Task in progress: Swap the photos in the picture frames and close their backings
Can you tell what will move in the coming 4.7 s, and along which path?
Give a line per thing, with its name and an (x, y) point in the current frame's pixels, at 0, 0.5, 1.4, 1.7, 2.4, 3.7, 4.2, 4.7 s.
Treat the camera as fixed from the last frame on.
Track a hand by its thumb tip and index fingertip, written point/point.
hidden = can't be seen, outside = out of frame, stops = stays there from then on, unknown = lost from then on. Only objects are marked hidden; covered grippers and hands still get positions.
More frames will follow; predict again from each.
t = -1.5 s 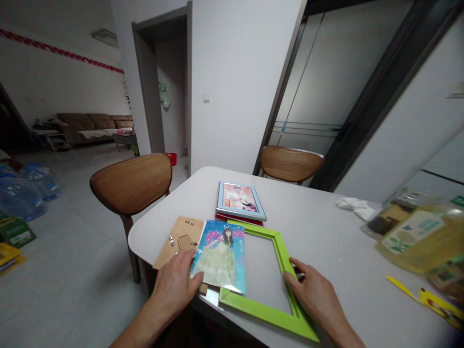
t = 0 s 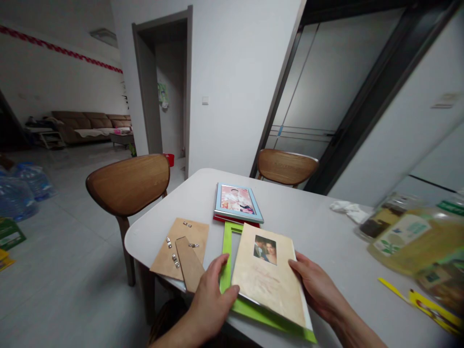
green picture frame: (258, 276) (258, 276) (258, 276) (258, 276) (258, 276) (249, 268) stops
photo of a girl in a green dress with a cream back: (268, 272) (258, 264) (256, 270) (256, 270) hidden hidden hidden hidden
brown backing board with stand: (182, 251) (182, 251) (180, 250) (182, 252) (257, 267) (250, 265) stops
left hand: (234, 287)/(229, 255) (243, 314)/(247, 283) (164, 282)/(171, 254) (169, 277)/(175, 256) (250, 301)/(248, 285) (242, 321)/(235, 294) stops
right hand: (285, 260)/(273, 247) (272, 253)/(263, 239) (195, 273)/(198, 255) (193, 277)/(190, 255) (278, 300)/(269, 279) (263, 276)/(255, 265) (268, 269)/(261, 268) (276, 267)/(271, 268)

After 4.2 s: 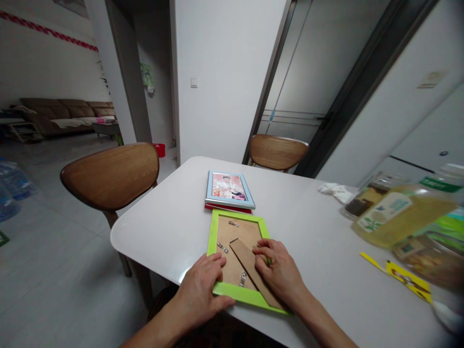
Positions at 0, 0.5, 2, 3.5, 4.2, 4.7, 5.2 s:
green picture frame: (241, 255) (241, 257) (240, 258) (238, 254) (268, 225) (294, 245) (297, 233)
photo of a girl in a green dress with a cream back: hidden hidden hidden hidden hidden (294, 241) (297, 232)
brown backing board with stand: (241, 253) (241, 255) (241, 256) (238, 251) (260, 235) hidden hidden
left hand: (234, 306)/(226, 284) (230, 307)/(226, 284) (231, 308)/(225, 286) (276, 327)/(270, 269) (259, 253)/(254, 220) (279, 258)/(262, 227) (288, 255)/(276, 239)
right hand: (260, 254)/(253, 253) (267, 252)/(262, 253) (233, 225)/(231, 226) (263, 250)/(268, 250) (278, 242)/(275, 231) (319, 256)/(320, 244) (328, 242)/(322, 233)

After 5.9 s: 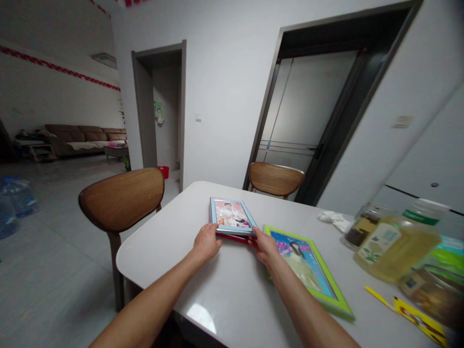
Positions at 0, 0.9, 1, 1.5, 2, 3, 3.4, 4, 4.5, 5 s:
light blue picture frame: (233, 217) (236, 279) (232, 280) (227, 281) (231, 285) (230, 282) (231, 278) (231, 277) (233, 278) (232, 281)
brown backing board with stand: hidden (239, 280) (235, 278) (226, 277) (229, 280) (227, 279) (229, 276) (227, 275) (228, 277) (229, 279)
left hand: (220, 242)/(219, 226) (217, 261)/(213, 237) (209, 263)/(207, 237) (203, 268)/(204, 245) (204, 273)/(204, 247) (205, 280)/(205, 252) (205, 282)/(207, 255) (205, 282)/(206, 254) (205, 282)/(206, 254) (218, 293)/(228, 290)
right hand: (252, 225)/(252, 228) (222, 326)/(210, 307) (213, 327)/(202, 305) (234, 289)/(228, 280) (235, 260)/(234, 260) (210, 273)/(210, 273) (213, 265)/(212, 265) (237, 300)/(227, 282) (241, 299)/(236, 265) (240, 294)/(236, 267)

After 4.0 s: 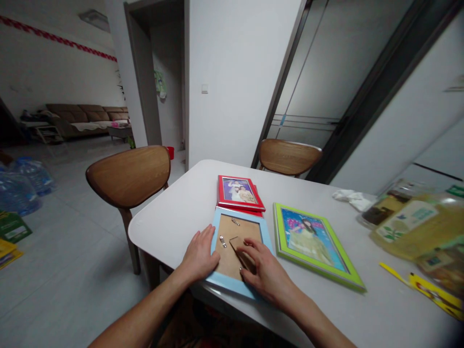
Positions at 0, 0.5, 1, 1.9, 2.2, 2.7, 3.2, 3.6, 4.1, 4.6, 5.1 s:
light blue picture frame: (241, 249) (242, 251) (243, 254) (245, 255) (244, 253) (246, 260) (246, 257) (254, 255) (249, 258) stops
pink portrait photo with a cream back: hidden hidden hidden hidden hidden hidden (245, 255) (253, 250) (213, 232) (206, 240) (204, 238)
brown backing board with stand: (240, 248) (241, 250) (242, 252) (244, 253) (244, 251) (228, 240) (182, 233) stops
left hand: (215, 253)/(215, 228) (214, 254)/(215, 228) (228, 264)/(238, 261) (230, 271)/(232, 253) (224, 265)/(221, 239) (212, 232)/(212, 225) (169, 226)/(167, 215) (259, 285)/(251, 242) (198, 237)/(199, 220) (188, 253)/(185, 239) (224, 284)/(224, 246)
right hand: (247, 270)/(237, 254) (251, 270)/(246, 239) (251, 266)/(246, 241) (254, 271)/(248, 248) (255, 271)/(248, 250) (245, 256)/(242, 238) (276, 261)/(277, 246) (278, 254)/(282, 231) (274, 253)/(279, 238) (271, 256)/(273, 246) (227, 240)/(227, 223)

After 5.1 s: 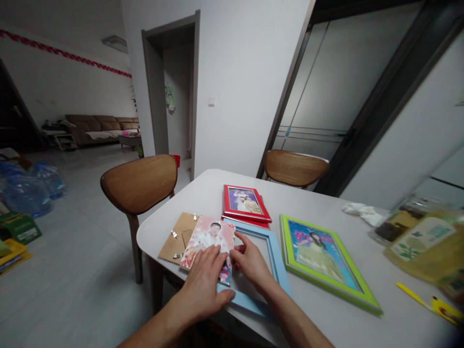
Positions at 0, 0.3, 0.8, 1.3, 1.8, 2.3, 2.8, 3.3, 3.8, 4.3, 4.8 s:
pink portrait photo with a cream back: (210, 246) (224, 228) (260, 263) (256, 262) (253, 261) (255, 261) (253, 261) (248, 263) (248, 264) (251, 266) hidden
brown backing board with stand: (185, 239) (185, 239) (185, 239) (185, 239) (185, 239) (185, 239) (185, 239) (185, 239) (185, 239) (183, 244) (247, 260)
left hand: (230, 295)/(230, 256) (215, 257)/(224, 234) (234, 260)/(228, 238) (236, 287)/(236, 256) (240, 294)/(240, 263) (239, 296)/(236, 259) (242, 298)/(239, 270) (243, 297)/(242, 272) (211, 284)/(217, 254) (173, 266)/(176, 244) (239, 294)/(240, 266)
right hand: (233, 250)/(233, 232) (236, 231)/(240, 213) (278, 255)/(283, 240) (271, 250)/(268, 236) (267, 249)/(264, 239) (269, 248)/(266, 237) (265, 250)/(264, 242) (259, 257)/(258, 250) (248, 251)/(247, 244) (196, 261)/(193, 238) (272, 289)/(264, 274)

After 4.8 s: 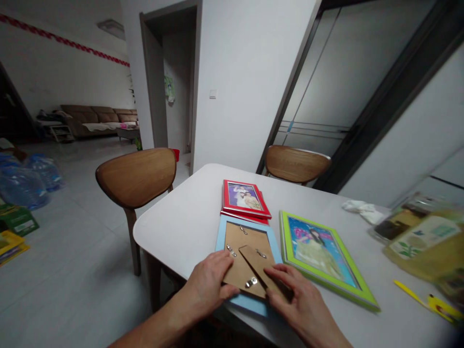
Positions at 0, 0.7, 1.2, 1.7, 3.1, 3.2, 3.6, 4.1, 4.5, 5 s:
light blue picture frame: (249, 261) (247, 255) (248, 260) (247, 260) (247, 264) (248, 264) (248, 266) (242, 242) (288, 221) (335, 240)
brown backing board with stand: (247, 258) (247, 255) (247, 258) (246, 258) (247, 263) (247, 263) (247, 264) (242, 240) (270, 207) hidden
left hand: (237, 291)/(239, 263) (236, 307)/(234, 284) (235, 306)/(232, 286) (236, 310)/(232, 286) (235, 309)/(233, 286) (236, 309)/(233, 285) (236, 317)/(235, 281) (230, 277)/(220, 272) (299, 268)/(279, 236) (313, 249)/(311, 229)
right hand: (271, 287)/(263, 272) (248, 296)/(237, 279) (257, 256)/(251, 251) (264, 253)/(263, 257) (242, 226)/(244, 230) (241, 224)/(244, 229) (243, 224)/(246, 229) (274, 251)/(269, 261) (286, 242)/(284, 231) (367, 257)/(363, 246)

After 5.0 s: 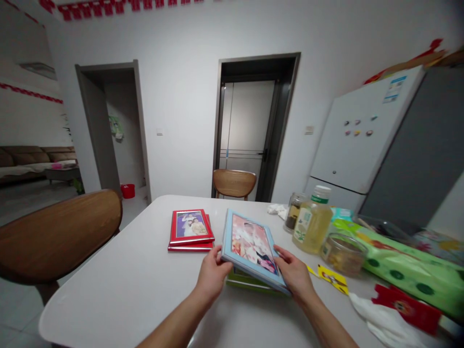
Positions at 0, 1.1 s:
light blue picture frame: (252, 248) (250, 258)
pink portrait photo with a cream back: (252, 245) (249, 255)
left hand: (233, 265)/(232, 246) (179, 261)/(174, 258)
right hand: (274, 255)/(273, 247) (185, 251)/(182, 236)

